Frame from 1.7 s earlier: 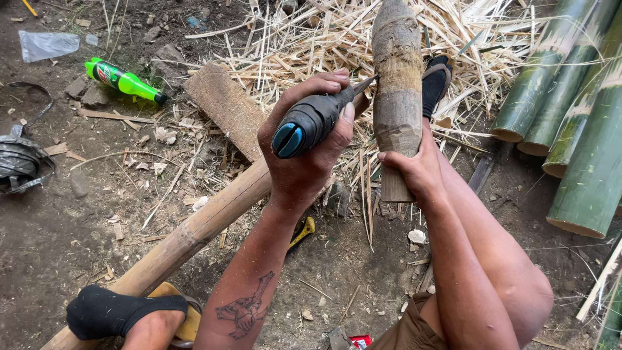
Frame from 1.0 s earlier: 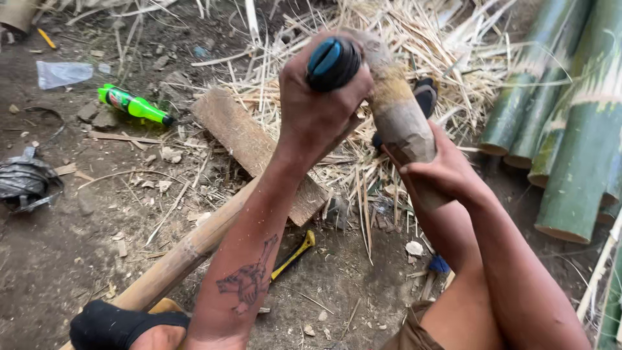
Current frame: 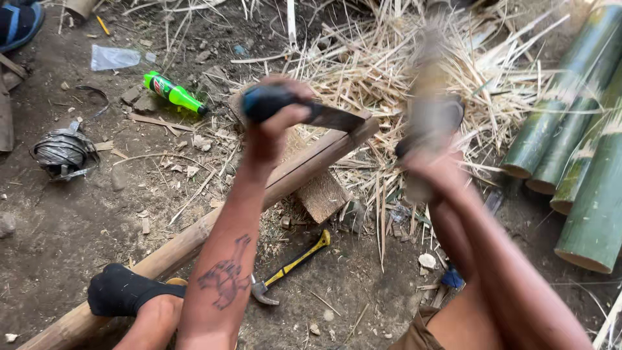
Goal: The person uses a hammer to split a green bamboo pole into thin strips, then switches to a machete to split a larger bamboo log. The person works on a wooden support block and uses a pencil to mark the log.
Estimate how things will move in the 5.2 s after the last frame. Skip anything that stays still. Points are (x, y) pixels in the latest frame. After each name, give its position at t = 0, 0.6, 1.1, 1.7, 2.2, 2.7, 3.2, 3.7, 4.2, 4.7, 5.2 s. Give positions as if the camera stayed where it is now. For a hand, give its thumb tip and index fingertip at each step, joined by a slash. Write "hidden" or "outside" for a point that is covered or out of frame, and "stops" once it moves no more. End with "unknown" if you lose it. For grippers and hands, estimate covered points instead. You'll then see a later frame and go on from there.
machete with black and blue handle: (309, 113) (277, 114) (218, 138) (205, 162) (190, 174) (132, 189) (127, 224) (85, 251) (188, 164) (198, 144) (85, 258)
pointed wooden club mallet: (430, 107) (338, 151) (405, 91) (368, 141) (269, 195) (195, 243) (183, 276) (156, 288) (265, 228) (216, 249) (275, 204)
left hand: (303, 104)/(307, 92) (277, 89)/(277, 87) (199, 113)/(197, 106) (202, 139)/(206, 139) (205, 143)/(201, 147) (144, 165)/(145, 162) (102, 192)/(101, 193) (78, 219)/(83, 220) (204, 160)/(200, 159) (212, 143)/(209, 145) (33, 230)/(39, 231)
right hand: (410, 142)/(405, 123) (350, 185)/(361, 153) (402, 144)/(404, 135) (383, 195)/(381, 175) (311, 237)/(310, 226) (242, 273)/(245, 248) (224, 291)/(231, 259) (202, 305)/(217, 264) (293, 273)/(298, 254) (257, 269)/(258, 248) (285, 220)/(270, 217)

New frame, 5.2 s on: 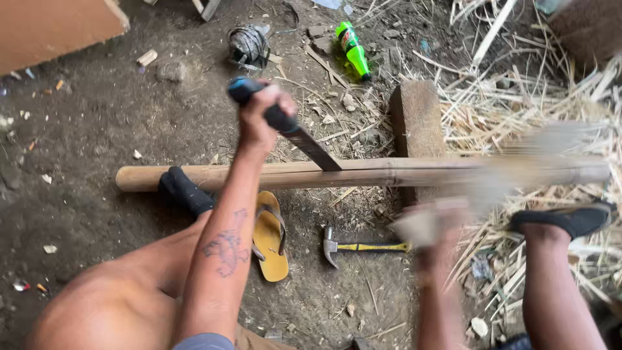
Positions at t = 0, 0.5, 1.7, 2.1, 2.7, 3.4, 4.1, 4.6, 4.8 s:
machete with black and blue handle: (289, 128) (370, 105) (316, 108) (239, 136) (260, 151) (491, 207) (478, 214) (445, 200) (433, 201)
pointed wooden club mallet: (491, 183) (368, 198) (332, 188) (348, 184) (266, 196) (368, 316) stops
dry brown bamboo log: (362, 173) (362, 173) (362, 173) (362, 173) (362, 173) (362, 173) (288, 176) (300, 176) (300, 176)
left hand: (282, 86)/(277, 89) (393, 106)/(384, 111) (335, 105)/(329, 100) (224, 102)/(220, 94) (328, 143)/(325, 135) (449, 257)/(473, 253) (278, 189)/(283, 159) (413, 218)/(442, 181) (424, 234)/(456, 225)
right hand: (449, 202)/(422, 192) (354, 237)/(354, 234) (334, 226)/(326, 223) (320, 197)/(328, 193) (271, 235)/(273, 227) (490, 240)/(484, 234) (470, 238)/(469, 235) (448, 229)/(447, 216) (447, 229)/(432, 215)

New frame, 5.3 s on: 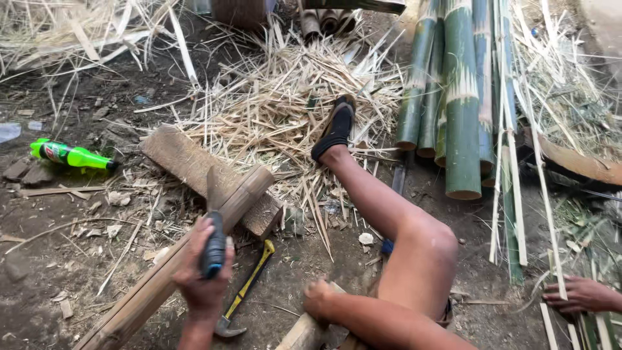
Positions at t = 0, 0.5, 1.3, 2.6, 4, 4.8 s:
machete with black and blue handle: (213, 222) (158, 204) (191, 196) (289, 195) (232, 162) (247, 145)
pointed wooden club mallet: (304, 332) (279, 243) (300, 174) (283, 150) (310, 135) (377, 99)
left hand: (229, 242)/(210, 224) (155, 224)/(126, 217) (191, 211)/(163, 203) (341, 230)/(338, 227) (243, 150)/(237, 143) (225, 130)/(217, 125)
right hand: (325, 317)/(313, 302) (356, 251)/(342, 228) (310, 239)/(322, 216) (291, 135)/(306, 122) (324, 198)/(340, 165) (340, 157)/(357, 137)

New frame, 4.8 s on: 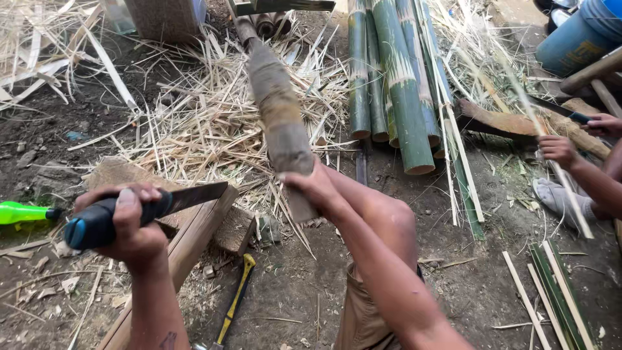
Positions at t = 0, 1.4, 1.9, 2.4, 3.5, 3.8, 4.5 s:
machete with black and blue handle: (160, 204) (173, 239) (46, 313) (81, 298) (257, 231) (254, 229) (211, 207)
pointed wooden club mallet: (282, 126) (218, 259) (254, 208) (252, 214) (260, 188) (260, 188) (233, 221)
left hand: (128, 195)/(117, 192) (204, 230)/(189, 224) outside (97, 271)/(91, 257) (317, 263)/(313, 246) (315, 259)/(311, 242) (228, 195)/(214, 187)
right hand: (276, 184)/(294, 155) (240, 295)/(240, 257) (273, 257)/(279, 225) (269, 263)/(274, 240) (282, 123)/(270, 118) (281, 120)/(267, 121) (263, 263)/(261, 215)

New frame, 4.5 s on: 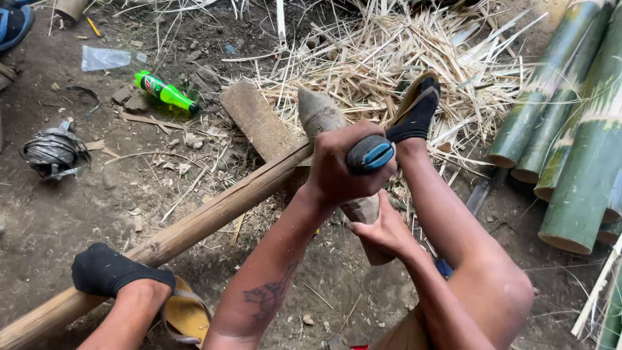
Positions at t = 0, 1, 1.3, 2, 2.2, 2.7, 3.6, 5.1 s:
machete with black and blue handle: (362, 156) (254, 202) (357, 207) (356, 197) (355, 196) (350, 192) (258, 187) (330, 199)
pointed wooden club mallet: (345, 173) (345, 183) (353, 160) (353, 162) (353, 161) (360, 155) (400, 125) (344, 156)
left hand: (383, 152)/(375, 138) (238, 196)/(267, 177) (411, 266)/(414, 248) (407, 257)/(412, 234) (405, 258)/(410, 234) (402, 251)/(404, 230) (293, 185)/(288, 167) (388, 252)/(388, 237)
right hand: (354, 224)/(372, 181) (338, 237)/(359, 204) (362, 181)/(382, 164) (368, 154)/(379, 148) (372, 150)/(382, 146) (380, 151)/(385, 153) (381, 193)/(401, 157) (358, 134)/(376, 118)

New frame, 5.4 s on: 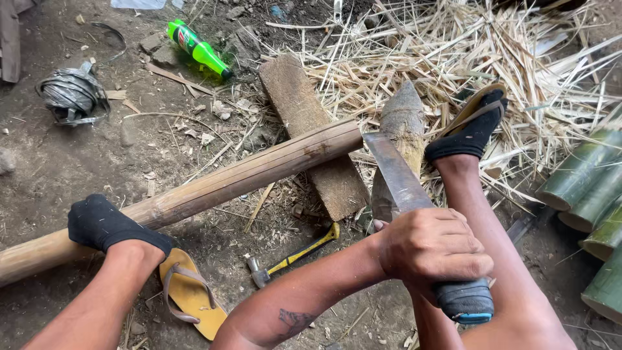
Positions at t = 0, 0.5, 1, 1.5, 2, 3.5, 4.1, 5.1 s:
machete with black and blue handle: (416, 206) (415, 197) (397, 180) (366, 180) (276, 144) (399, 188) (393, 178) (305, 162)
pointed wooden club mallet: (400, 156) (398, 154) (438, 145) (449, 142) (405, 134) (386, 145) (384, 141) (349, 159)
left hand: (476, 276)/(479, 263) (476, 270)/(483, 256) (456, 231)/(448, 224) (398, 189)/(399, 175) (294, 143)/(293, 131) (447, 265)/(459, 238) (451, 242)/(454, 225) (335, 154)/(331, 142)
right hand: (436, 122)/(452, 112) (437, 126)/(448, 118) (421, 176)/(432, 158) (426, 203)/(440, 183) (387, 198)/(405, 177) (415, 124)/(431, 110) (416, 112)/(427, 100) (340, 217)/(348, 174)

